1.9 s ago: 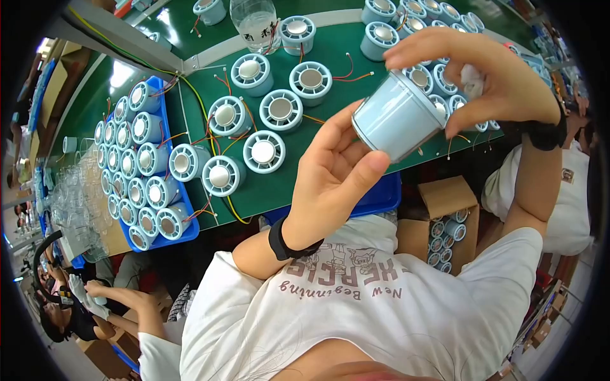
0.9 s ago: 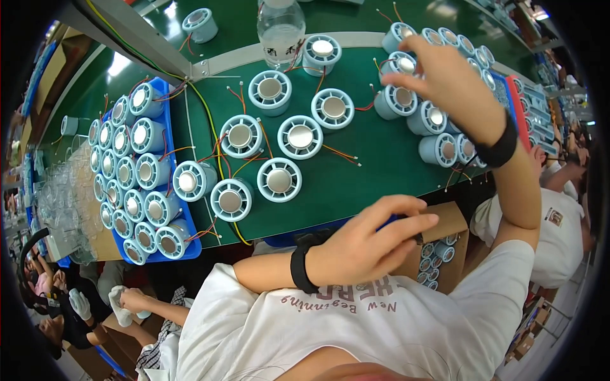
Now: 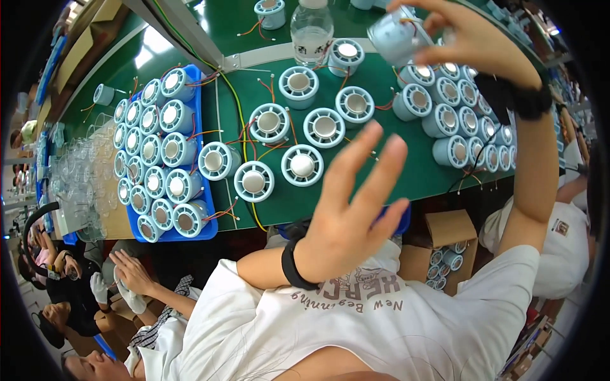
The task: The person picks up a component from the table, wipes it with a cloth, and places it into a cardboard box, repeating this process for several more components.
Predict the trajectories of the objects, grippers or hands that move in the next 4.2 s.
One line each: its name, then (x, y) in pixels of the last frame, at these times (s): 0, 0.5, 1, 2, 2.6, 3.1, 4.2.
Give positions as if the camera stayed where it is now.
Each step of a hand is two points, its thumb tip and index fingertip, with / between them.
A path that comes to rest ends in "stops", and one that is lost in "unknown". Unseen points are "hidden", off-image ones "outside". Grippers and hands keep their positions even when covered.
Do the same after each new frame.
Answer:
white wiping cloth: (446, 40) (494, 162) hidden hidden (476, 157) (472, 192) hidden
light blue cylindrical fan component: (397, 36) (418, 163) (418, 149) (409, 128) stops
light blue cylindrical fan component: hidden hidden hidden (345, 12) (418, 161) (416, 188) (412, 157)
left hand: (394, 197)/(392, 136) (411, 210)/(384, 124) (386, 191)/(354, 140) (393, 230)/(410, 189) (394, 196)/(394, 152) (397, 203)/(399, 176) (379, 217)/(388, 191)
right hand: (421, 57)/(398, 7) (459, 204)/(441, 110) (436, 173)/(421, 122) (361, 14)/outside (444, 184)/(425, 134) (438, 222)/(431, 165) (339, 68)/(335, 38)

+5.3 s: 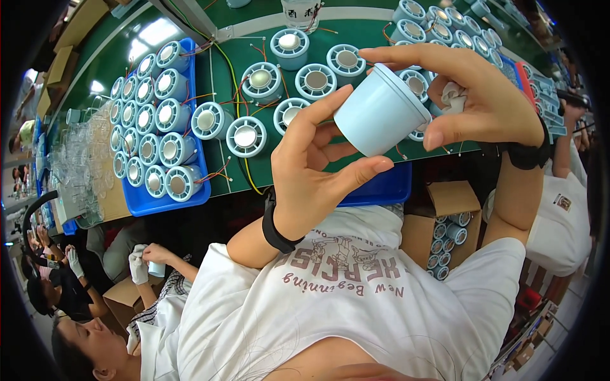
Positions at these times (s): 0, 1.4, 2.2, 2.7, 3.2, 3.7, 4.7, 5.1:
white wiping cloth: (452, 98) (377, 137) (360, 134) (359, 133) (359, 127) (420, 119) (478, 31) hidden
light blue cylindrical fan component: (381, 111) (353, 158) (343, 155) (339, 152) (340, 149) (350, 162) (363, 140) (358, 134)
left hand: (382, 165)/(347, 87) (336, 112)/(384, 155) (343, 117)/(369, 153) (341, 112)/(368, 145) (339, 109)/(373, 143) (342, 111)/(392, 154) (359, 169)/(366, 112) (360, 153)/(376, 109)
right hand: (421, 142)/(373, 57) (379, 143)/(365, 129) (365, 152)/(355, 137) (365, 148)/(352, 135) (355, 172)/(344, 164) (424, 126)/(424, 114) (489, 18)/(472, 8) (471, 6)/outside

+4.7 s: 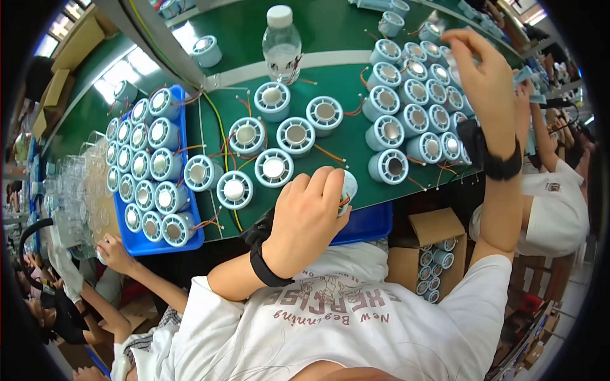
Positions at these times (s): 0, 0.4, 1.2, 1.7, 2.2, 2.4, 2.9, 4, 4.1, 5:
white wiping cloth: (454, 69) hidden hidden hidden hidden hidden hidden (462, 278) (461, 277) hidden
light blue cylindrical fan component: hidden (450, 39) (506, 55) hidden hidden hidden (449, 307) (441, 279) stops
brown cardboard box: hidden hidden (423, 7) outside (457, 290) outside (439, 365) (483, 301) stops
left hand: (341, 213)/(346, 162) (342, 198)/(356, 157) (476, 13)/outside (460, 22)/(476, 6) unknown
right hand: (464, 53)/(449, 45) (449, 33)/(455, 25) (493, 51)/(511, 54) (559, 266)/(575, 256) (481, 372)/(504, 355) (467, 333)/(481, 318) (453, 311)/(464, 296) (425, 301)/(453, 240) (426, 300)/(452, 241) (433, 278)/(448, 279)

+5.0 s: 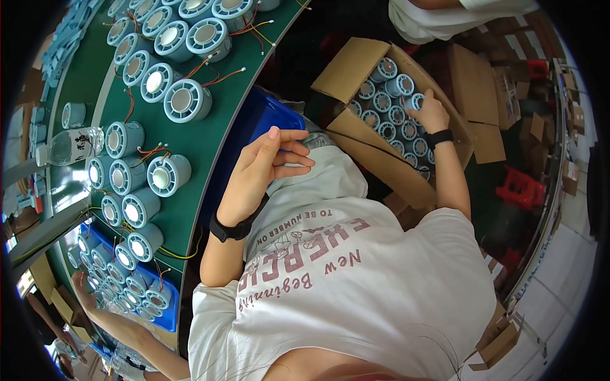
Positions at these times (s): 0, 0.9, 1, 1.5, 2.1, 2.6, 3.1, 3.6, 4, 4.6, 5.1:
white wiping cloth: hidden (359, 127) (354, 127) (346, 107) (335, 83) hidden hidden hidden (53, 49) hidden hidden
light blue cylindrical fan component: (416, 104) (288, 144) (281, 144) (310, 158) (268, 106) (161, 234) (168, 210) (160, 218) stops
light blue cylindrical fan component: hidden hidden hidden hidden hidden hidden (94, 25) outside (45, 99) (92, 193) (87, 77)
left hand: (277, 129)/(303, 134) (326, 173)/(259, 100) (317, 170)/(243, 96) (324, 174)/(195, 95) (288, 188)/(212, 176) (193, 228)/(157, 237) (199, 206)/(167, 211) (209, 223)/(181, 249) (148, 241)/(108, 223) (130, 205)/(82, 203) (156, 223)/(111, 226)
right hand: (411, 112)/(427, 100) (335, 203)/(307, 78) (333, 192)/(301, 83) (386, 168)/(317, 106) (312, 148)/(274, 71) (192, 229)/(146, 209) (100, 1)/(94, 0) outside (75, 73)/(41, 91) (76, 195)/(77, 161) (100, 77)/(84, 66)

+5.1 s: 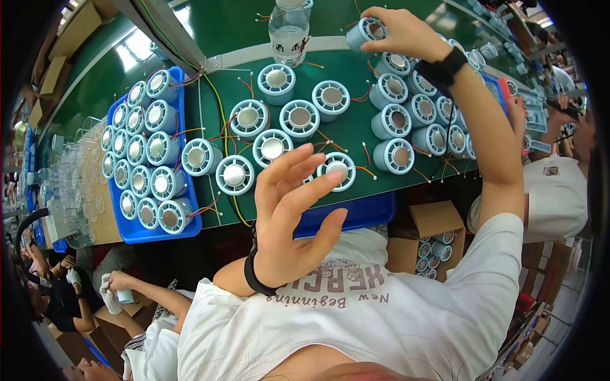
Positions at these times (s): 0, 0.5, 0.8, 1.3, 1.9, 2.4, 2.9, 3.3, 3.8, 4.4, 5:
white wiping cloth: hidden hidden hidden hidden hidden hidden (469, 186) (477, 228) (458, 203) hidden hidden
light blue cylindrical fan component: (366, 34) (233, 20) (233, 20) (233, 20) (233, 20) (233, 20) hidden hidden hidden hidden hidden
light blue cylindrical fan component: hidden hidden (488, 252) (438, 264) hidden hidden hidden hidden hidden hidden hidden
light blue cylindrical fan component: hidden hidden (360, 13) (360, 13) (360, 13) outside (424, 183) (432, 215) (422, 205) hidden hidden
left hand: (337, 210)/(334, 175) (333, 245)/(345, 227) (365, 283)/(382, 280) (400, 281)/(409, 277) (378, 266)/(393, 259) (361, 243)/(376, 228) (389, 204)/(416, 191) (416, 247)/(417, 189) (398, 200)/(411, 212) (417, 224)/(424, 213) (429, 248)/(434, 242)
right hand: (362, 45)/(359, 15) (435, 48)/(444, 11) (483, 261)/(496, 254) (433, 259)/(444, 267) (392, 12)/outside (400, 2)/outside (442, 212)/(433, 143) (450, 262)/(454, 177) (434, 240)/(435, 174) (452, 272)/(463, 267) (430, 266)/(443, 269)

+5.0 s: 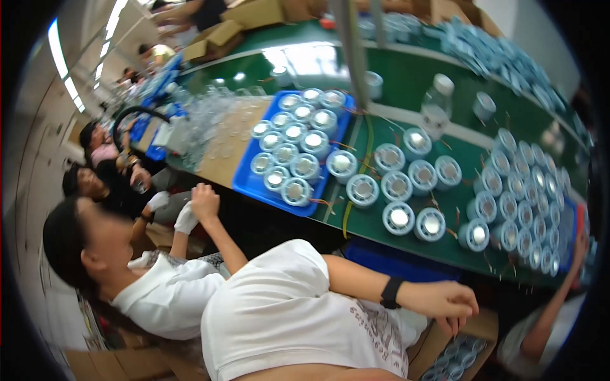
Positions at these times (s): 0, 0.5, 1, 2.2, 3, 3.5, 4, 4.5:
white wiping cloth: hidden outside hidden (501, 255) (503, 326) (522, 305) (540, 282) (530, 271)
light blue cylindrical fan component: hidden hidden hidden (463, 231) (487, 305) outside hidden hidden
light blue cylindrical fan component: hidden hidden hidden hidden hidden (468, 108) (468, 108) (487, 116)
left hand: (470, 308)/(474, 309) (457, 290)/(465, 292) (442, 286)/(455, 282) (446, 260)/(455, 209) (456, 262)/(454, 298) (464, 294)/(453, 311) (453, 305)/(458, 309) (427, 257)/(443, 253)
right hand: (454, 359)/(462, 367) (453, 379)/outside (521, 116)/(520, 102) (483, 259)/(485, 220) (473, 336)/(504, 298) outside (545, 273)/(548, 255) (486, 119)/(496, 110)

